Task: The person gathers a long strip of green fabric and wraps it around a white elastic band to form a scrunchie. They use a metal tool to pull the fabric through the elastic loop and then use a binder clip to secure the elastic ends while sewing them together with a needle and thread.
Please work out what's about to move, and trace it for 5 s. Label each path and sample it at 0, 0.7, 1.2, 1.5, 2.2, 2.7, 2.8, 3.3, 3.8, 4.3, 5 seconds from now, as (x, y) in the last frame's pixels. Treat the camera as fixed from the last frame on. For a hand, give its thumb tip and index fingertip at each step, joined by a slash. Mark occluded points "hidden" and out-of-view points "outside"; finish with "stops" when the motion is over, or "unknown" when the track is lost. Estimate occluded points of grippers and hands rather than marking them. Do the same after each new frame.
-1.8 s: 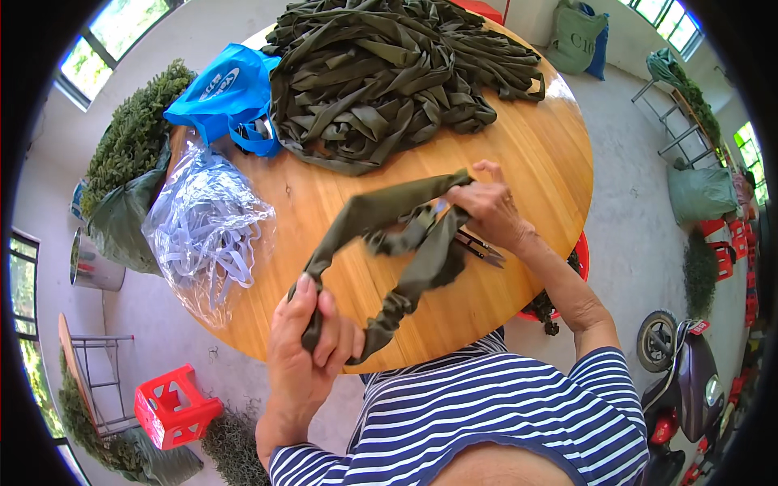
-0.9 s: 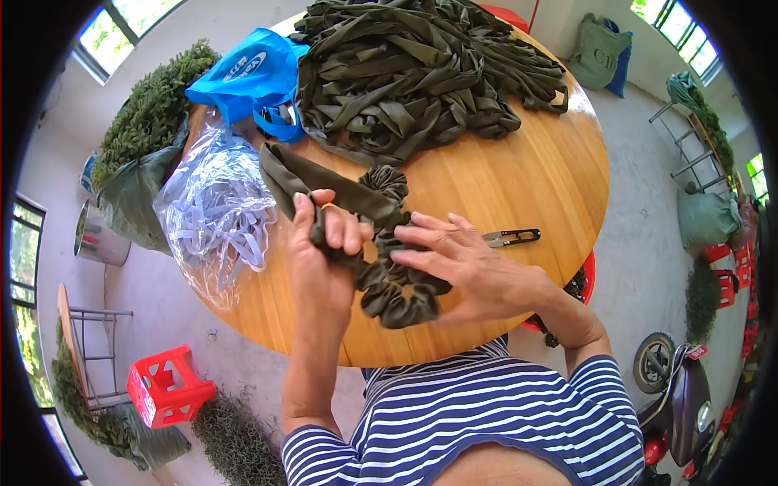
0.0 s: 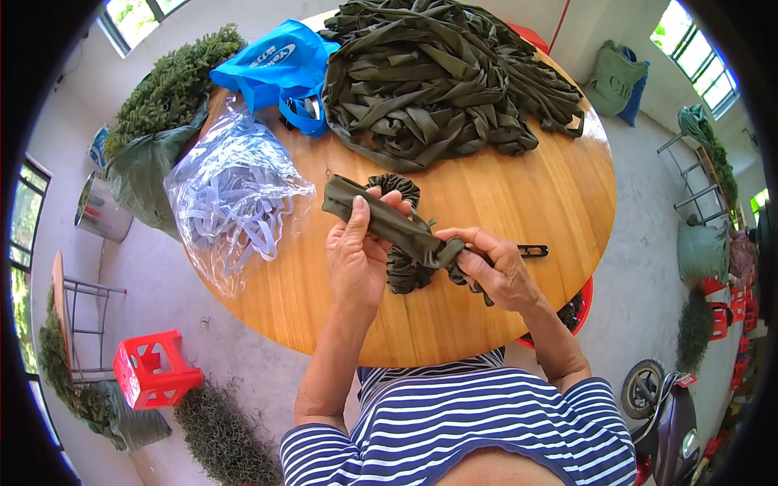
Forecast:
olive green fabric tube: (407, 233) (429, 234) (446, 254) (438, 244) (432, 258) (435, 259) (436, 261) (435, 265) (427, 267) (417, 260) (417, 263)
left hand: (357, 198)/(377, 192) (353, 200)/(388, 178) (416, 227)/(415, 205) (425, 228)/(430, 211) (405, 247)/(386, 205) (425, 254)/(406, 216) (424, 254)/(416, 217) (405, 242)/(412, 213) (398, 236)/(407, 216) (391, 233)/(400, 212) (393, 247)/(413, 230)
right hand: (461, 254)/(441, 237) (466, 252)/(446, 227) (468, 258)/(446, 241) (452, 249)/(439, 218) (470, 263)/(454, 255) (448, 258)/(440, 242) (446, 262)/(433, 242) (463, 281)/(449, 255) (444, 279)/(444, 263) (432, 270)/(421, 227) (446, 283)/(440, 262)

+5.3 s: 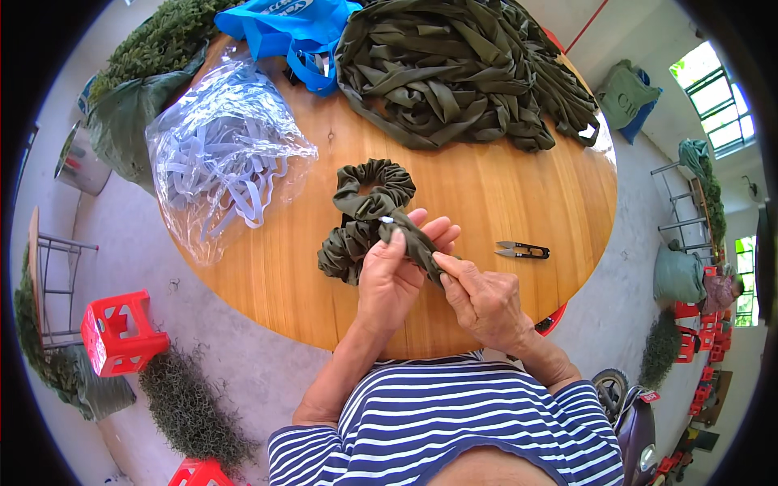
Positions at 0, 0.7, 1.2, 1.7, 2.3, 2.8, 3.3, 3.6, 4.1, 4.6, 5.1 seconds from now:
olive green fabric tube: (419, 247) (424, 280) (372, 275) (379, 241) (378, 259) (372, 218) (358, 208) (324, 204) (358, 226) (366, 236) (424, 262)
olive green ring scrunchie: (373, 188) (412, 193) (431, 325) (402, 264) (383, 314) (373, 276) (412, 208) (380, 172) (382, 290) (411, 207) (370, 183)
olive green ruffled scrunchie: (345, 252) (377, 222) (416, 283) (430, 228) (423, 302) (430, 256) (450, 249) (411, 189) (419, 230) (423, 200) (426, 166)
white elastic band: (387, 219) (405, 208) (404, 278) (413, 239) (386, 275) (394, 242) (405, 190) (371, 154) (383, 204) (401, 163) (393, 187)
left hand: (392, 227)/(423, 210) (394, 222)/(415, 239) (401, 280)/(367, 299) (397, 245)/(370, 259) (381, 274)/(355, 271) (362, 241)/(329, 236) (394, 185)/(353, 204) (396, 138)/(359, 165) (401, 187)/(378, 191) (389, 140)/(382, 173) (385, 208)/(402, 209)
right hand: (447, 279)/(442, 258) (458, 315)/(447, 271) (435, 303)/(424, 272) (443, 268)/(457, 241) (423, 287)/(407, 267) (417, 148)/(385, 134) (418, 151)/(391, 141) (392, 214)/(407, 148) (411, 199)/(404, 229) (388, 236)/(419, 156) (450, 209)/(453, 160)

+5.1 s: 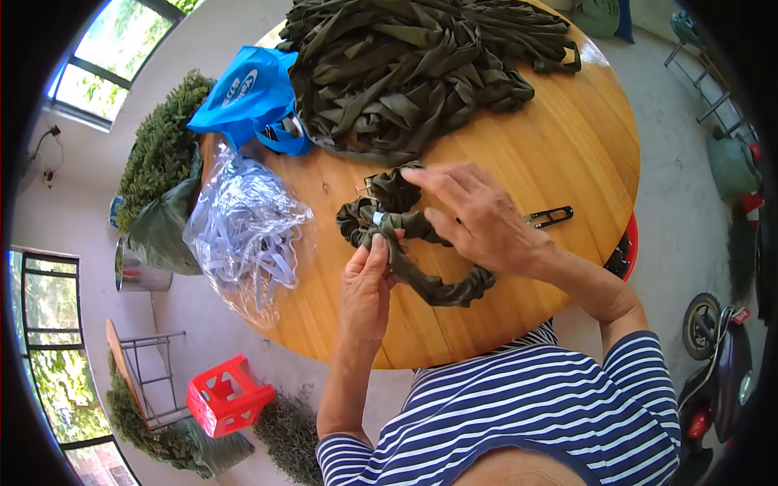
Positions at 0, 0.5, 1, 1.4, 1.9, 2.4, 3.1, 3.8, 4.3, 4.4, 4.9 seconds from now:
olive green fabric tube: (432, 273) (451, 224) (452, 223) (451, 219) (451, 220) (448, 222) (442, 223) (452, 223) (438, 239) (432, 237) (440, 263)
olive green ring scrunchie: (359, 222) (361, 241) stops
metal threading rod: hidden hidden hidden hidden hidden hidden hidden hidden (384, 231) (366, 225) (382, 232)
white elastic band: (378, 219) (396, 227) (408, 226) (408, 227) (407, 226) (409, 223) (406, 225) (401, 227) (396, 227) (380, 222) (389, 252)
left hand: (376, 241)/(396, 233) (414, 249)/(424, 229) (400, 232)/(437, 221) (420, 236)/(430, 215) (406, 238)/(427, 212) (402, 236)/(432, 218) (393, 240)/(429, 215) (404, 235)/(420, 211) (395, 238)/(419, 216) (370, 233)/(402, 209) (347, 270)/(354, 265)
right hand: (434, 218)/(409, 175) (462, 276)/(434, 243) (455, 274)/(430, 248) (458, 262)/(441, 238) (454, 263)/(436, 239) (453, 267)/(436, 243) (450, 269)/(433, 248) (462, 267)/(437, 244) (445, 260)/(438, 219) (452, 257)/(439, 226) (437, 266)/(439, 253)

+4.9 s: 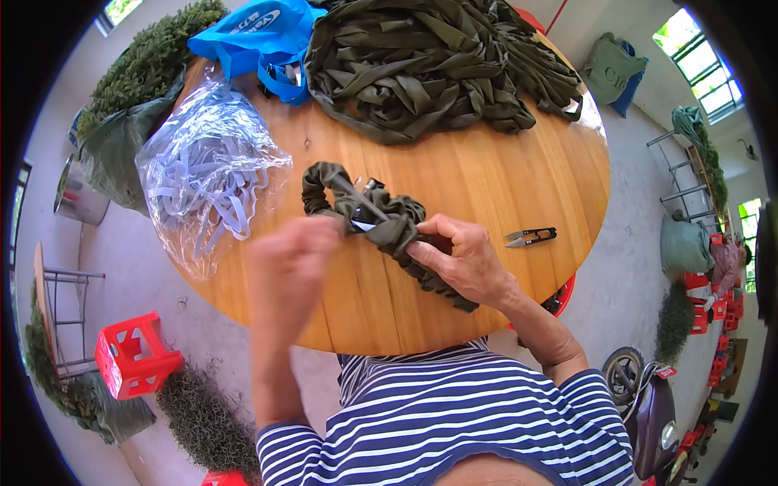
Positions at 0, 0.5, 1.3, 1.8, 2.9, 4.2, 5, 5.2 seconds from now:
olive green fabric tube: (413, 249) (398, 255) (414, 275) (390, 276) (336, 206) (439, 155) (442, 178) (431, 187)
metal threading rod: (362, 202) (349, 217) (350, 220) (358, 183) (420, 101) (504, 80) (504, 97) (497, 102)
right hand: (412, 250)/(414, 239) (411, 254)/(417, 239) (379, 222)/(390, 203) (345, 195)/(358, 196) (396, 102)/(381, 128) (497, 77)/(476, 101) (490, 100)/(470, 122) (486, 103)/(468, 124)

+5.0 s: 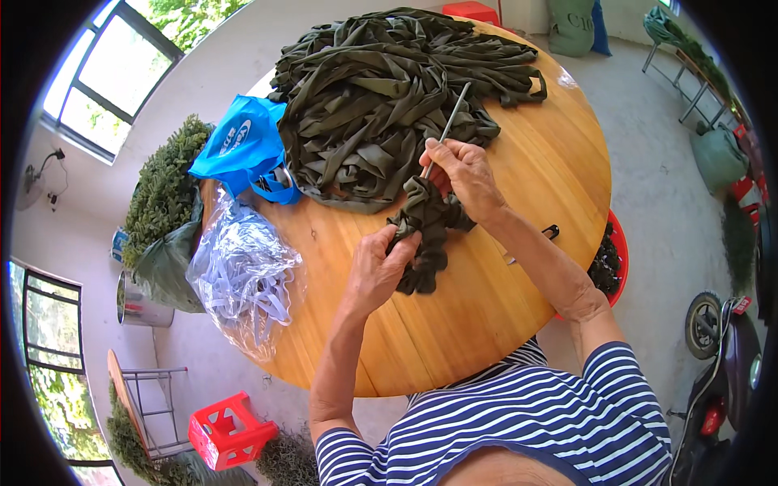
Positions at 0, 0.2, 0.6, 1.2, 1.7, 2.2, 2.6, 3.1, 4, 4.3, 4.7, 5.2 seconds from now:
olive green fabric tube: (419, 231) (414, 241) (424, 224) (397, 253) (373, 245) (325, 239) (326, 229) (326, 284) (363, 354) (373, 362) (378, 379) (394, 373)
olive green ring scrunchie: (324, 299) (324, 299) (324, 299) (324, 299) (350, 282) (381, 261) (386, 249) (323, 333) stops
olive green ruffled scrunchie: (457, 214) (457, 214) (457, 214) (457, 214) (457, 214) (396, 296) (409, 263) (333, 292) (333, 292) (333, 292) (367, 275) (381, 289)
metal threading rod: (447, 129) (446, 135) (466, 129) (457, 160) hidden hidden hidden (447, 183) (336, 271) (357, 271) (376, 271) (381, 272)
white elastic band: hidden hidden hidden (419, 210) (402, 212) (378, 215) (368, 215) (365, 263) (357, 321) (365, 329) (389, 328) (404, 331)
left hand: (417, 235)/(415, 246) (412, 253)/(407, 265) (422, 222)/(408, 210) (403, 227)/(403, 238) (389, 237)/(387, 219) (308, 251)/(308, 227) (326, 241)/(323, 197) (331, 281)/(329, 259) (358, 373)/(347, 344) (374, 350)/(376, 337) (381, 378)/(392, 360) (400, 353)/(403, 345)
right hand: (429, 143)/(425, 169) (430, 146)/(427, 171) (457, 126)/(449, 152) (462, 136)/(464, 163) (417, 215)/(420, 206) (405, 207)/(433, 212) (371, 208)/(391, 222) (365, 245)/(356, 215) (376, 316)/(357, 312) (380, 317)/(364, 316) (420, 287)/(398, 289) (427, 319)/(409, 310)

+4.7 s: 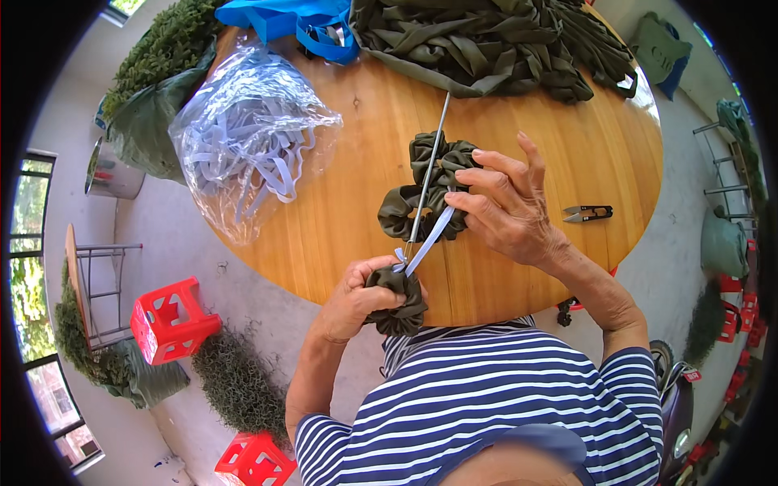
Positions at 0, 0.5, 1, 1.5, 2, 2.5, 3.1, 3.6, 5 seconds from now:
olive green fabric tube: (395, 301) (417, 298) (427, 301) (420, 311) (422, 296) (426, 289) (440, 282) (424, 294) (432, 282)
olive green ring scrunchie: (405, 213) (405, 213) (405, 213) (433, 209) (411, 221) stops
olive green ruffled scrunchie: (444, 164) (458, 187) (462, 196) (483, 168) (467, 198) stops
metal threading rod: (430, 168) (429, 172) (439, 173) (450, 226) (465, 172) (533, 259) (467, 270) (520, 282) (511, 281)
white elastic band: (429, 241) (445, 250) (448, 258) (458, 255) (437, 264) (454, 252) (453, 245) (450, 252) (444, 248)
left hand: (400, 301)/(419, 281) (434, 276)/(436, 266) (444, 276)/(443, 273) (437, 287)/(436, 292) (440, 283)/(438, 274) (434, 274)/(439, 266) (440, 271)/(440, 263) (427, 271)/(435, 260) (431, 272)/(426, 266)
right hand: (475, 205)/(459, 197) (472, 244)/(465, 227) (461, 263)/(456, 242) (493, 230)/(479, 219) (459, 247)/(450, 239) (473, 275)/(471, 255) (457, 276)/(456, 265) (466, 281)/(463, 267) (465, 279)/(467, 263)

